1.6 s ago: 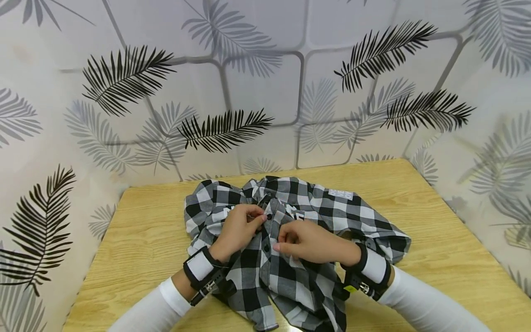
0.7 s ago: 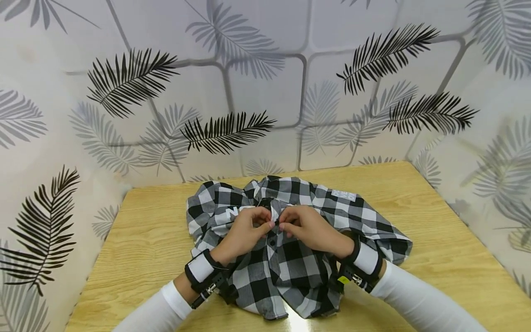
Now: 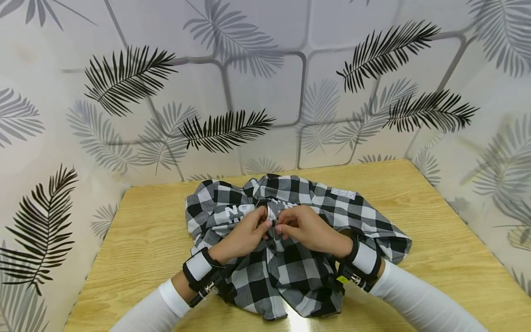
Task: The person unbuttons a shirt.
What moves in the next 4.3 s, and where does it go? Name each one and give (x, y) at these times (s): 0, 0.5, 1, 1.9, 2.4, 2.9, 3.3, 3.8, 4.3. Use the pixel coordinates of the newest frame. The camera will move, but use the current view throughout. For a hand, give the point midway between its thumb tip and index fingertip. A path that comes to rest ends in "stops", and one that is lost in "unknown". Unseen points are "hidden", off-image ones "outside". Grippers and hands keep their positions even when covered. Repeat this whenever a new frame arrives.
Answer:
right hand: (277, 224) (278, 223) (276, 220) (281, 221) (285, 211) (280, 225) (281, 228) (278, 226) (279, 224)

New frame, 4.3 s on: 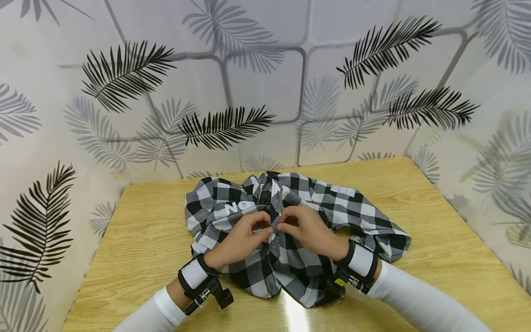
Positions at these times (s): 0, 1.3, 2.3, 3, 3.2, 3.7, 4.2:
black and white plaid shirt: (282, 243) (283, 245) (279, 258) (277, 260) (277, 261) (276, 251) (277, 255)
left hand: (273, 224) (252, 263) (238, 220) (251, 195) (251, 199) (243, 167) (234, 193)
right hand: (279, 222) (326, 274) (323, 228) (277, 190) (278, 195) (280, 163) (286, 191)

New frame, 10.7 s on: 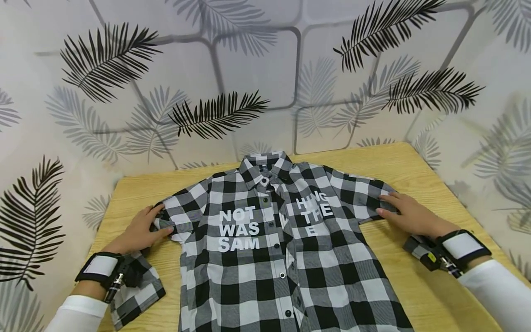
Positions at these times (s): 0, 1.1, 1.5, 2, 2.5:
left hand: (179, 212) (259, 177) (265, 173) (264, 176) (261, 177)
right hand: (370, 200) (284, 170) (276, 168) stops

